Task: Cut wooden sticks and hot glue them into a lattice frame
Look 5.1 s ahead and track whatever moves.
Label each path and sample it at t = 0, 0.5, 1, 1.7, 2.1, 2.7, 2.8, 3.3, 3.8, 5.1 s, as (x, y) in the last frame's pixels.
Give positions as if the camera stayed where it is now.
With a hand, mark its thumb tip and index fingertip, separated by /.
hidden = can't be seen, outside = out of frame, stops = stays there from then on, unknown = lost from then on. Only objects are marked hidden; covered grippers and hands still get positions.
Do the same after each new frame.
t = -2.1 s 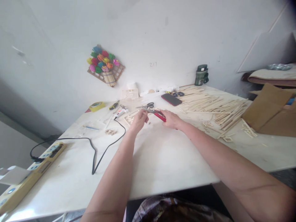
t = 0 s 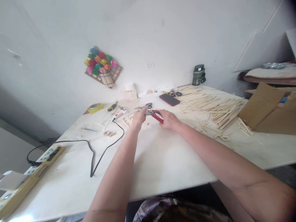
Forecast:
short wooden stick piece: hidden hidden hidden hidden hidden (144, 121) (144, 118) (144, 114) stops
right hand: (161, 122)/(157, 112) (162, 122)/(160, 113) (163, 122)/(160, 112) (165, 121)/(161, 109) (169, 119)/(165, 109) (168, 119)/(165, 109) (168, 120)/(165, 109) (167, 120)/(164, 111) (164, 123)/(160, 112) (163, 123)/(158, 112)

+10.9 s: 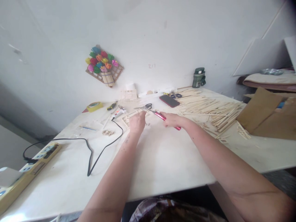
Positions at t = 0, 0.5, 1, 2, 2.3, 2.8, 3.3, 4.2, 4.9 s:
left hand: (144, 115)/(144, 115) (147, 113)/(148, 118) (150, 113)/(151, 117) (149, 113)/(152, 118) (147, 112)/(149, 117) (147, 111)/(148, 116) (146, 110)/(147, 115) (140, 111)/(143, 117) (142, 113)/(145, 117)
right hand: (165, 126)/(159, 114) (166, 123)/(159, 110) (167, 122)/(159, 108) (167, 122)/(159, 107) (166, 121)/(158, 108) (167, 122)/(163, 118) (163, 126)/(160, 122) (168, 121)/(165, 111) (170, 114)/(165, 102)

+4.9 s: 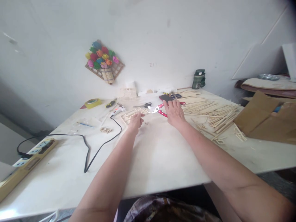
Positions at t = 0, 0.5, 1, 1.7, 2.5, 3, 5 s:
red-handled pruning shears: (161, 109) (160, 111) (160, 112) (158, 112) (163, 106) (159, 111) (158, 115)
right hand: (169, 114)/(165, 101) (168, 115)/(161, 103) (169, 118)/(165, 104) (166, 119)/(163, 106) (167, 116)/(168, 104) (165, 120)/(160, 110) (163, 123)/(156, 114)

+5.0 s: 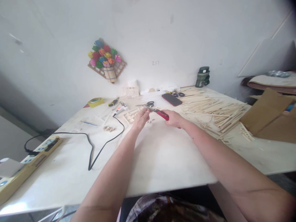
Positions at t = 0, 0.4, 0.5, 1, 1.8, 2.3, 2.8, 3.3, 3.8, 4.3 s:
left hand: (150, 110)/(150, 114) (150, 110)/(151, 114) (150, 110)/(151, 114) (151, 109)/(152, 115) (153, 110)/(151, 111) (153, 110)/(152, 110) (153, 110)/(151, 109) (155, 114)/(153, 112) (151, 110)/(152, 114) (151, 111)/(152, 115)
right hand: (166, 122)/(159, 113) (166, 122)/(160, 114) (166, 122)/(160, 114) (166, 122)/(160, 113) (163, 123)/(157, 112) (158, 123)/(157, 109) (157, 122)/(159, 110) (163, 120)/(161, 113) (166, 120)/(163, 115) (166, 121)/(163, 115)

